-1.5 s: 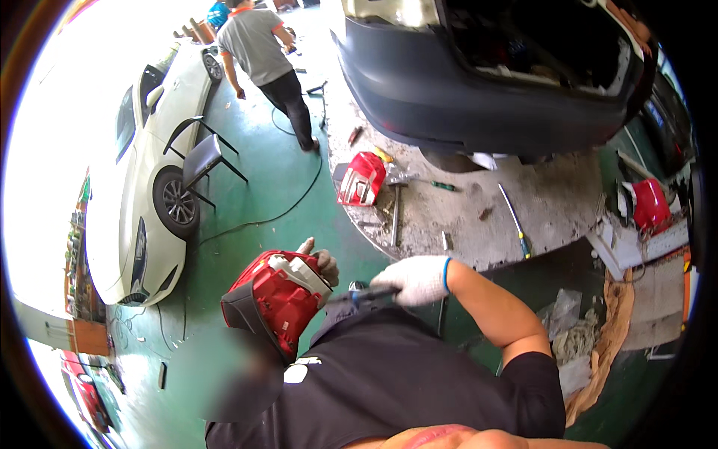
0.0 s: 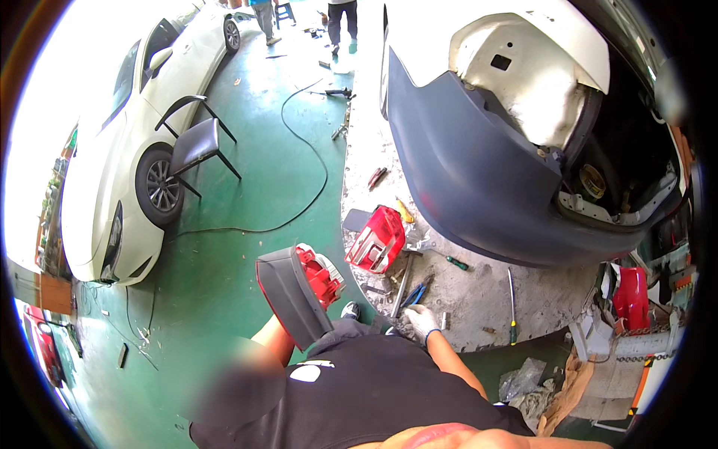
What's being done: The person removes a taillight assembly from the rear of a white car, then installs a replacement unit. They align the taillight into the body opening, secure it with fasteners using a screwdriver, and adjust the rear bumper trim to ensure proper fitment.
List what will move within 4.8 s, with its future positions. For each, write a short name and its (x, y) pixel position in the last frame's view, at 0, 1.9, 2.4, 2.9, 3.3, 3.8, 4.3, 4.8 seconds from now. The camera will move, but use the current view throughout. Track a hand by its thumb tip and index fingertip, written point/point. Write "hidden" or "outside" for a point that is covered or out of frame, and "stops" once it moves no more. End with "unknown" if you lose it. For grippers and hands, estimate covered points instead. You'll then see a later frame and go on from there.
red taillight assembly: (298, 292) (540, 104) (543, 101) (549, 106) (546, 117) (543, 95) (536, 92) (532, 90)
left hand: (337, 289)/(337, 283) (475, 38)/(470, 30) (481, 41)/(462, 30) (490, 48)/(468, 36) (492, 49)/(470, 35) (492, 39)/(464, 31) (473, 33)/(451, 27) (474, 65)/(443, 40)
right hand: (405, 310)/(406, 308) (569, 181)/(597, 158) (581, 173)/(599, 158) (582, 175)/(599, 158) (582, 178)/(596, 158) (593, 151)/(595, 139) (586, 142)/(593, 134) (580, 140)/(594, 130)

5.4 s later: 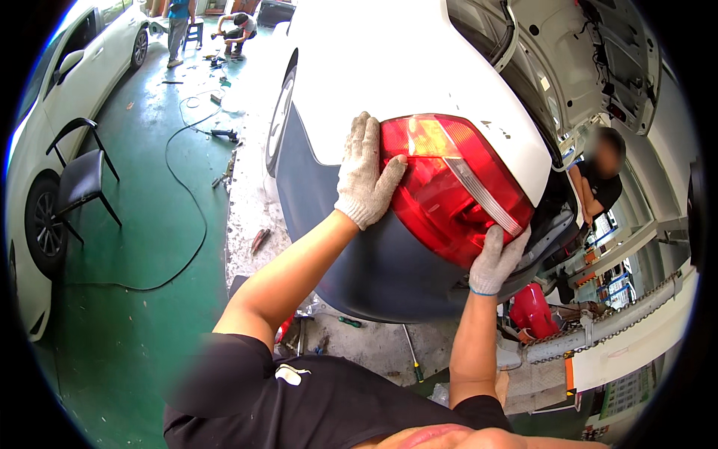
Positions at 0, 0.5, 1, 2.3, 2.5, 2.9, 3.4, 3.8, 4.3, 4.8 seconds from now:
red taillight assembly: (454, 186) (450, 186) (460, 184) (441, 181) (446, 184) (457, 194) (452, 193) (457, 200) (464, 201) (459, 192)
left hand: (394, 161)/(369, 121) (386, 193)/(364, 149) (414, 262)/(398, 213) (372, 206)/(345, 169) (398, 231)/(369, 188) (457, 248)/(438, 199) (457, 228)/(438, 160) (460, 228)/(447, 162) (465, 228)/(459, 164) (461, 221)/(455, 164)
right hand: (493, 228)/(517, 210) (493, 226)/(522, 213) (496, 228)/(531, 216) (460, 216)/(504, 200) (478, 219)/(508, 204) (473, 223)/(506, 191) (501, 228)/(496, 202) (447, 224)/(437, 207) (446, 221)/(435, 204) (444, 218)/(432, 206)

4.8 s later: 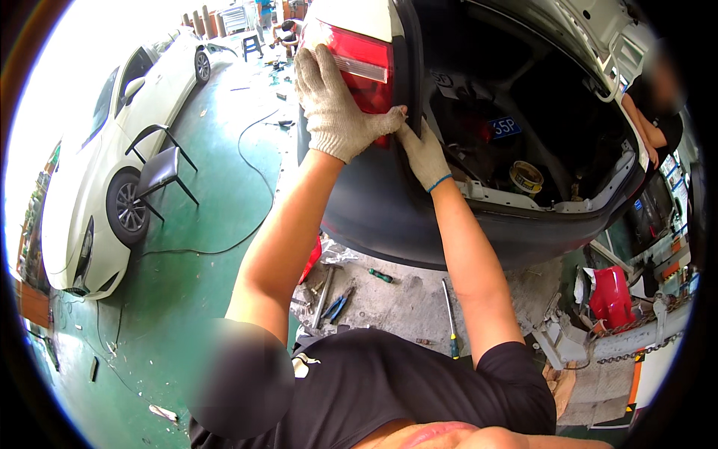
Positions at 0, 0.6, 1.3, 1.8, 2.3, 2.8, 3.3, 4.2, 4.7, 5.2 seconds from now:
red taillight assembly: (353, 74) (360, 76) (365, 80) (367, 72) (360, 74) (358, 73) (349, 79) (389, 86) (363, 79) (421, 95)
left hand: (395, 111)/(315, 48) (403, 112)/(324, 45) (393, 101)/(309, 44) (379, 92)/(307, 51) (375, 91)/(302, 52) (369, 86)/(303, 54) (349, 126)/(304, 92) (388, 226)/(386, 171) (328, 119)/(309, 97) (327, 125)/(311, 101)
right hand: (398, 121)/(398, 117) (402, 118)/(406, 114) (393, 121)/(417, 89) (389, 73)/(443, 57) (379, 67)/(432, 42) (372, 41)/(404, 15) (384, 30)/(404, 19) (421, 30)/(440, 31) (405, 32)/(427, 35) (480, 58)/(504, 57)

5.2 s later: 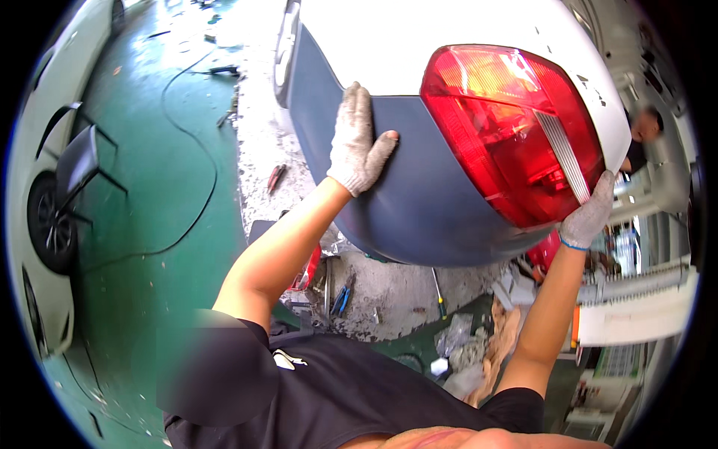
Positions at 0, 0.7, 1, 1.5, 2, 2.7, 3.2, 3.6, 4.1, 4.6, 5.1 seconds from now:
red taillight assembly: (512, 132) (521, 141) (551, 174) (486, 116) (484, 118) (529, 157) (535, 160) (533, 260) (368, 333) (350, 346) (405, 298)
left hand: (388, 133)/(362, 89) (363, 119)/(347, 83) (487, 127)/(461, 41) (513, 86)/outside (512, 91)/(461, 1) (436, 47)/(405, 35) (462, 42)/(429, 34) (471, 137)/(458, 125) (339, 273)/(329, 285) (346, 296)/(337, 295) (277, 316)/(267, 313)
right hand: (605, 172)/(604, 156) (592, 171)/(586, 153) (581, 145)/(570, 129) (535, 190)/(536, 169) (502, 199)/(504, 186) (520, 218)/(528, 202) (521, 220)/(522, 206) (496, 285)/(508, 267) (392, 346)/(383, 335) (372, 351)/(361, 347) (421, 319)/(410, 314)

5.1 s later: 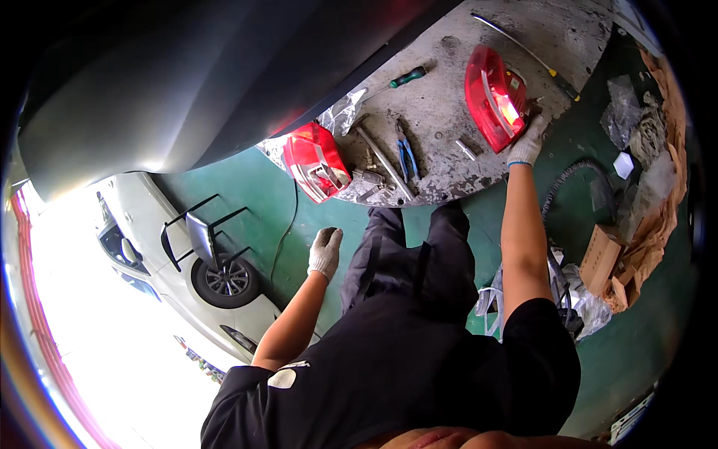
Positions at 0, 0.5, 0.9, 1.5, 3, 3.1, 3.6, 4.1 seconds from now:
red taillight assembly: (495, 99) (494, 97) (486, 86) (489, 98) stops
green-handled screwdriver: (399, 81) (399, 81) (399, 81) (412, 101) hidden hidden hidden hidden
left hand: (338, 229)/(336, 228) (55, 233)/(42, 217) (49, 187)/(39, 189) (47, 165)/(53, 141) (62, 143)/(34, 133) (61, 145)/(34, 133) stops
right hand: (541, 117)/(528, 113) (525, 116)/(534, 113) (494, 80)/(508, 73) (430, 110)/(436, 102) unknown

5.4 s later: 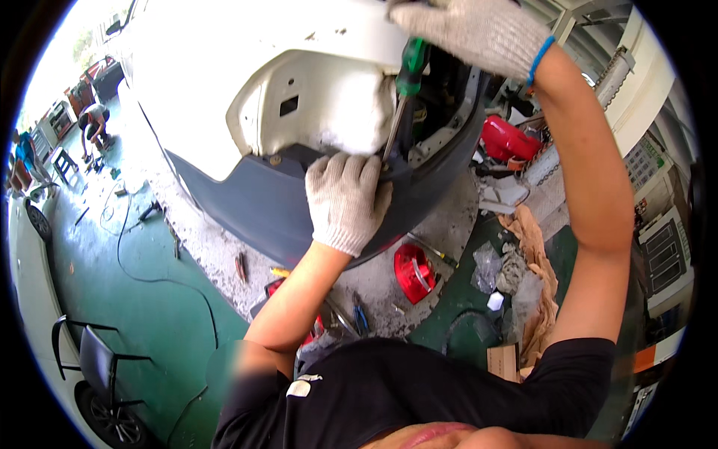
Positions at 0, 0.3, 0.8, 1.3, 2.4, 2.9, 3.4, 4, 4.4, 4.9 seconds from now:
green-handled screwdriver: (404, 93) (409, 90) (410, 93) (417, 97) (411, 89) (384, 78) (389, 101) (510, 155) (436, 202) (432, 206)
left hand: (391, 188)/(385, 163) (389, 186)/(383, 160) (389, 187)/(382, 162) (389, 186)/(382, 163) (401, 141)/(389, 137) (385, 134)/(375, 138) (383, 141)/(374, 137) (373, 167)/(364, 161) (366, 169)/(364, 162) (365, 176)/(363, 165)
right hand: (415, 10)/(414, 4) (403, 14)/(414, 14) (402, 24)/(398, 27) (411, 20)/(404, 15) (420, 18)/(433, 19) (379, 6)/(393, 7) (407, 28)/(399, 17) (538, 82)/(524, 71) (393, 157)/(373, 143) (390, 159)/(371, 147)

